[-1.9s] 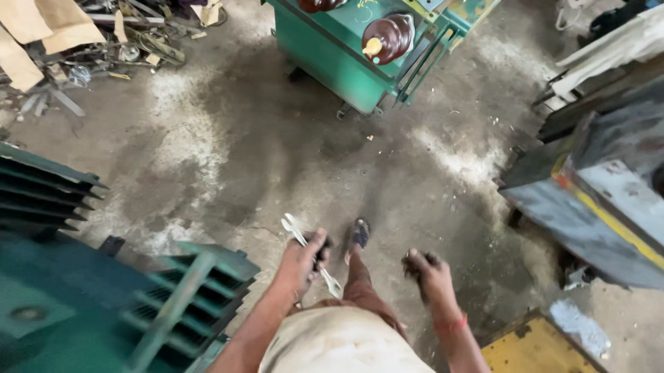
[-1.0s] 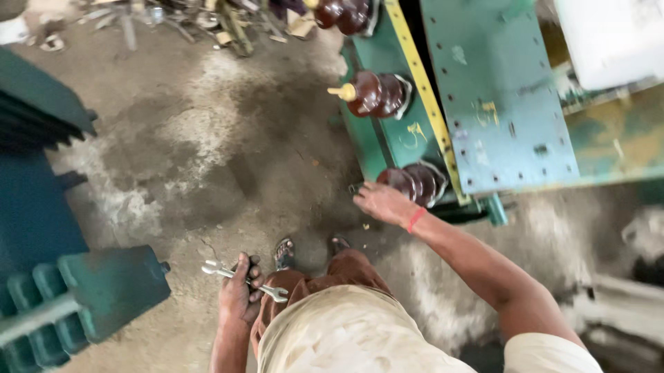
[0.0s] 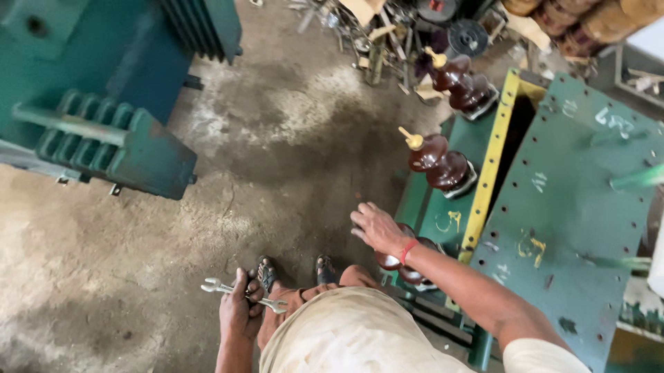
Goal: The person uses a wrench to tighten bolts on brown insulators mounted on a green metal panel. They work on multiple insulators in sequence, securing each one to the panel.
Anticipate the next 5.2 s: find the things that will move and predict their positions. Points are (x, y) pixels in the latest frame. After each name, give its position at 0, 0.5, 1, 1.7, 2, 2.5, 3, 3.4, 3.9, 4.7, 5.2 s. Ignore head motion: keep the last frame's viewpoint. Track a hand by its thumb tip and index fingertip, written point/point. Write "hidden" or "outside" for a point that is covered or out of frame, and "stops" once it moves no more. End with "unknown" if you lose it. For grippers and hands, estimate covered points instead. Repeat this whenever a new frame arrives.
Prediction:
silver open-ended wrenches: (245, 295) (239, 287) (247, 282) (249, 288) (249, 286) (249, 286) (244, 292) (248, 286) stops
left hand: (239, 270)/(251, 275) (233, 262)/(248, 266) (239, 259)/(253, 264) (238, 265)/(253, 269) (240, 263)/(254, 268) (240, 264)/(254, 269) (235, 270)/(250, 274) (240, 265)/(255, 270) (239, 263)/(254, 269) (258, 269)/(262, 263) (260, 278)/(262, 268)
right hand: (356, 234)/(361, 226) (358, 227)/(363, 218) (361, 220)/(368, 211) (367, 216)/(375, 202) (368, 220)/(373, 214) (365, 223)/(367, 212) (363, 219)/(377, 208) (367, 218)/(373, 209) (364, 218)/(366, 214) (369, 215)/(368, 209) (361, 220)/(368, 210)

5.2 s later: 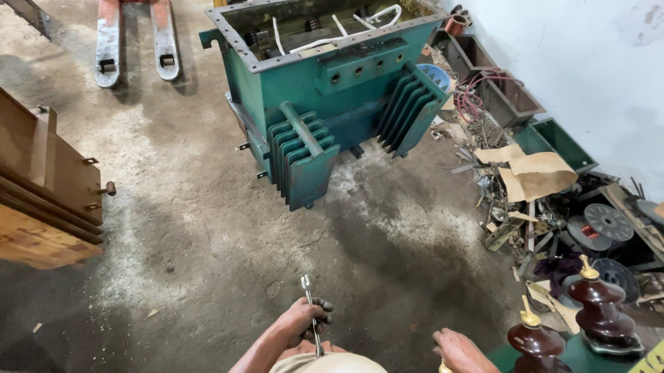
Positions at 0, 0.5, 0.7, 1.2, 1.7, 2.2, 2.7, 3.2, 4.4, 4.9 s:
silver open-ended wrenches: (312, 315) (313, 314) (315, 313) (323, 308) (323, 301) (342, 294) (351, 295) (378, 278) (363, 277) (360, 280)
left hand: (324, 314)/(329, 308) (326, 309)/(329, 309) (328, 311)/(332, 310) (337, 304)/(340, 306) (335, 301)/(340, 300) (360, 293)/(361, 304) (376, 296)/(369, 311) (394, 263)/(401, 279) (377, 259)/(383, 277) (373, 262)/(379, 279)
right hand: (428, 345)/(440, 342) (430, 347)/(445, 338) (431, 349)/(436, 333) (436, 348)/(448, 344) (445, 356)/(448, 354) (403, 309)/(411, 296) (363, 307)/(362, 300) (469, 286)/(467, 288) (518, 317)/(520, 311) (514, 315)/(519, 311)

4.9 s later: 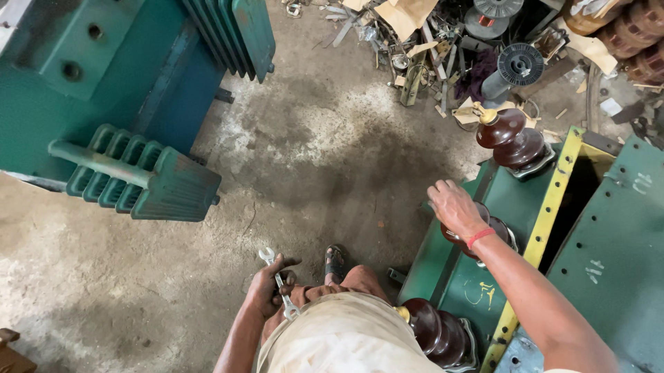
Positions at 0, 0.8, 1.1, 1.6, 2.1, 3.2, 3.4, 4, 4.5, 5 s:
left hand: (279, 256)/(298, 261) (277, 260)/(297, 266) (278, 260)/(297, 266) (278, 261)/(298, 267) (276, 265)/(295, 270) (277, 266)/(296, 270) (280, 264)/(298, 269) (276, 268)/(294, 272) stops

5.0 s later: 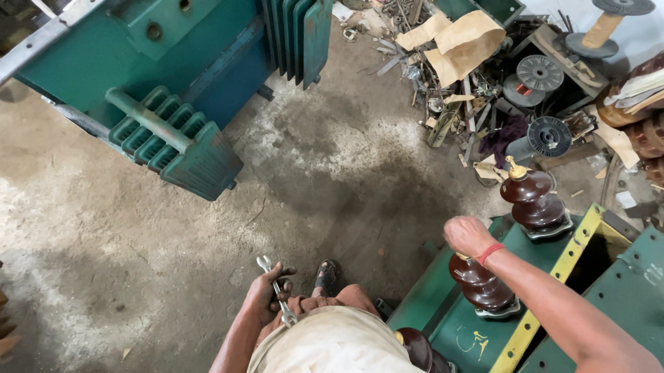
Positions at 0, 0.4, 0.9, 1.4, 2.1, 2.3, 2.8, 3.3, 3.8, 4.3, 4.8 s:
silver open-ended wrenches: (277, 291) (275, 290) (278, 290) (281, 291) (280, 280) (277, 273) (306, 322) outside outside outside outside
left hand: (277, 265)/(292, 272) (277, 264)/(292, 272) (283, 268)/(294, 277) (287, 276)/(286, 292) (288, 261)/(293, 275) (289, 255)/(289, 267) (311, 321)/(307, 320) outside outside outside outside
right hand: (447, 235)/(454, 235) (447, 235)/(450, 231) (444, 234)/(449, 230) (446, 234)/(453, 230) (446, 235)/(457, 228) (446, 230)/(461, 234) (329, 347)/(327, 333) outside outside outside outside

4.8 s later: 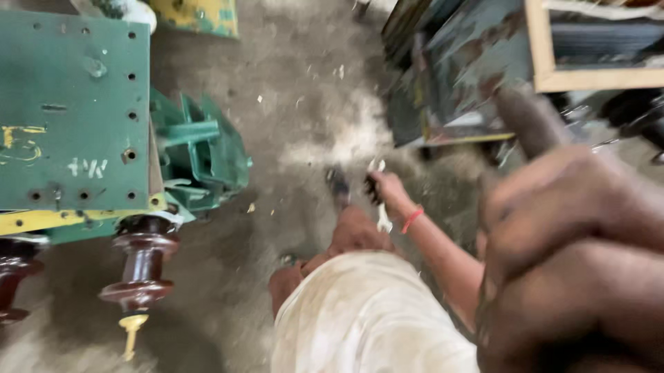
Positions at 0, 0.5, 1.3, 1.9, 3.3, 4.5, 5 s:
silver open-ended wrenches: (380, 196) (400, 106) hidden hidden (255, 198) (173, 344) (136, 367)
left hand: (380, 212)/(368, 189) outside outside outside (133, 311)/(116, 313) (155, 319)/(172, 322) (146, 320)/(169, 319)
right hand: (414, 190)/(410, 199) (392, 102)/(389, 109) (398, 50)/(393, 67) (409, 72)/(402, 89) (249, 214)/(257, 213) (158, 330)/(160, 341) (138, 352)/(160, 346)

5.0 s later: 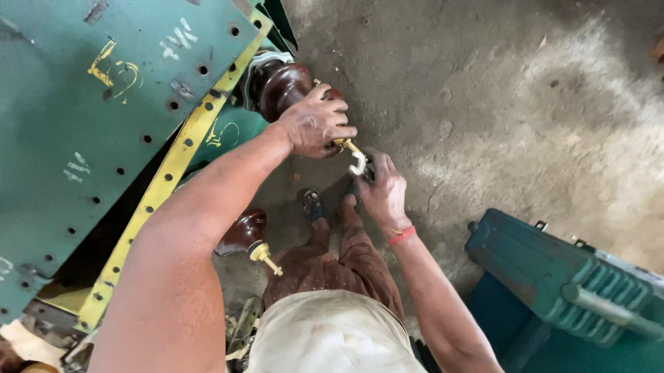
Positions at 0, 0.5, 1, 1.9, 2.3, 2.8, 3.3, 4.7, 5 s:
right hand: (355, 167)/(368, 148) (352, 159)/(377, 162) (366, 152)/(374, 154) (368, 142)/(365, 159) (364, 141)/(355, 162) (357, 147)/(364, 148) (365, 142)/(356, 160) (367, 138)/(360, 159) (370, 138)/(364, 157)

